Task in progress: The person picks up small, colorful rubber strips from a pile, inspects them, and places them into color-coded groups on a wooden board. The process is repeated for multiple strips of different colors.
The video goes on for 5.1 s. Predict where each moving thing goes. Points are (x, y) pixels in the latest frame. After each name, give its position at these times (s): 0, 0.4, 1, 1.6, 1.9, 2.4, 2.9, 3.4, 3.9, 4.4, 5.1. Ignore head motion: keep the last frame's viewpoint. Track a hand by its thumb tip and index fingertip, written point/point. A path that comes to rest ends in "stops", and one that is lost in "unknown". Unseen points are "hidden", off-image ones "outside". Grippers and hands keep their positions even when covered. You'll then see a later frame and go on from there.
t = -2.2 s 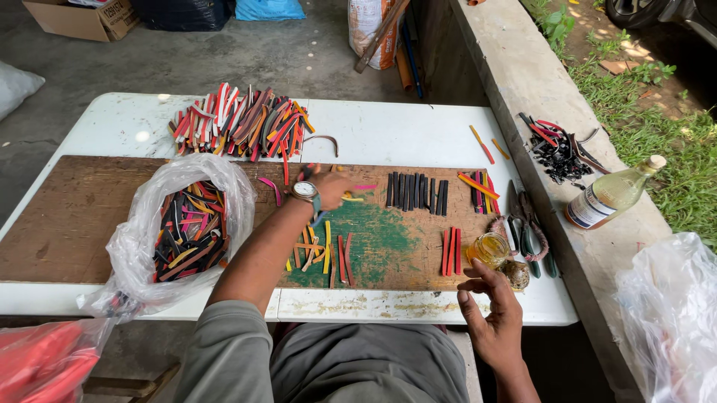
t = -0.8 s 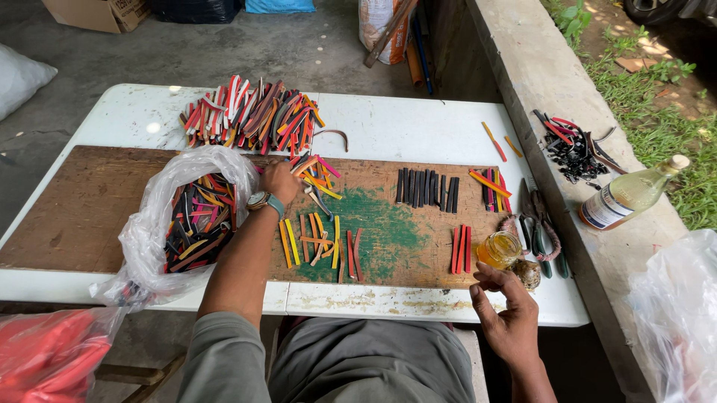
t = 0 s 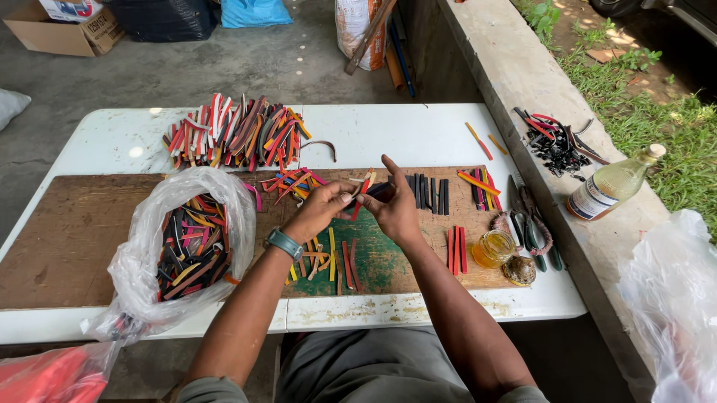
black rubber strip: (379, 190) (390, 197) (398, 234) (420, 247) (415, 255) (395, 240) (377, 224) (388, 254) (398, 264) (371, 257) (367, 266)
black rubber strip: (381, 194) (391, 200) (402, 235) (429, 246) (423, 256) (431, 255) (434, 287) (425, 294) (425, 296) (422, 275) (409, 250)
small bunch of red and white rubber strips: (362, 195) (378, 217) (389, 243) (389, 251) stops
left hand: (351, 197)/(358, 195) (380, 214)/(383, 214) (398, 218)/(400, 221) (396, 234)/(378, 220) (402, 222)/(404, 222) (388, 216)/(390, 218) (369, 235)/(366, 213) (383, 268)/(386, 240) (397, 275)/(396, 250) (369, 257)/(373, 252) (367, 254)/(373, 252)
right hand: (359, 199)/(389, 157) (389, 211)/(406, 179) (401, 229)/(424, 194) (431, 238)/(454, 204) (427, 246)/(452, 211) (427, 259)/(448, 230) (438, 278)/(454, 238) (417, 300)/(451, 247) (418, 297)/(432, 257) (424, 265)/(449, 226) (491, 260)/(491, 242)

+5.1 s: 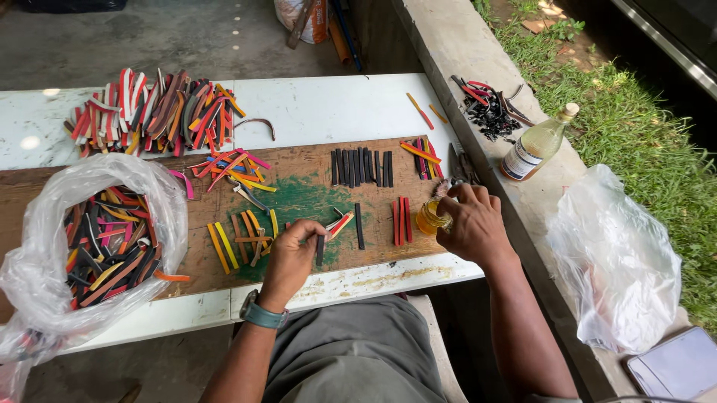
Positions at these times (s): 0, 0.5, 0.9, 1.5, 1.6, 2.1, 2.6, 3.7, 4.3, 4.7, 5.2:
black rubber strip: (320, 247) (326, 240) (345, 251) (351, 254) (347, 249) (339, 276) (340, 276) (342, 237) (329, 164) stops
left hand: (320, 235)/(326, 233) (332, 244)/(332, 236) (346, 250)/(342, 232) (345, 256)/(339, 239) (346, 257)/(340, 243) (345, 267)/(348, 235) (344, 267)/(347, 232) (345, 259)/(353, 214) (325, 182)/(325, 155) (346, 203)/(353, 199) (368, 236)/(367, 241)
right hand: (442, 231)/(442, 214) (441, 226)/(441, 212) (383, 268)/(389, 227) (354, 274)/(382, 218) (355, 274)/(383, 218) (386, 286)/(374, 238) (373, 290)/(363, 246) (363, 317)/(356, 277) (407, 261)/(417, 227) (377, 252)/(386, 208) (437, 240)/(440, 210)

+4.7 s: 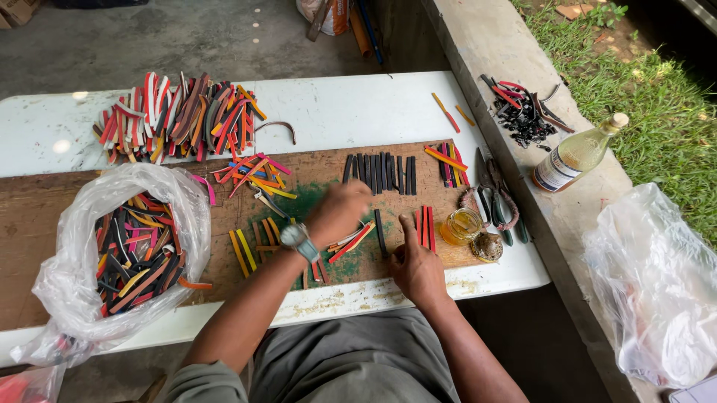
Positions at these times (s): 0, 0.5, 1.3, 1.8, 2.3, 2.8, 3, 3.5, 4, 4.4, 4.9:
black rubber strip: (380, 233) (386, 238) (396, 247) (395, 269) (388, 258) (386, 248) (380, 242) (386, 234) (391, 245) (333, 170) (336, 173)
left hand: (363, 208)/(370, 204) (385, 243)/(383, 247) (395, 235)/(399, 218) (389, 258)/(395, 233) (384, 253)/(389, 226) (380, 264)/(383, 223) (376, 259)/(374, 228) (378, 261)/(383, 220) (378, 269)/(387, 226) (330, 189)/(334, 159) (324, 173)/(325, 159)
right hand: (393, 260)/(405, 215) (457, 251)/(461, 219) (464, 263)/(467, 233) (417, 289)/(414, 239) (410, 309)/(407, 260) (429, 280)/(432, 249) (463, 238)/(464, 222) (437, 268)/(439, 229) (421, 277)/(424, 232) outside/(591, 395) (454, 315)/(488, 276)

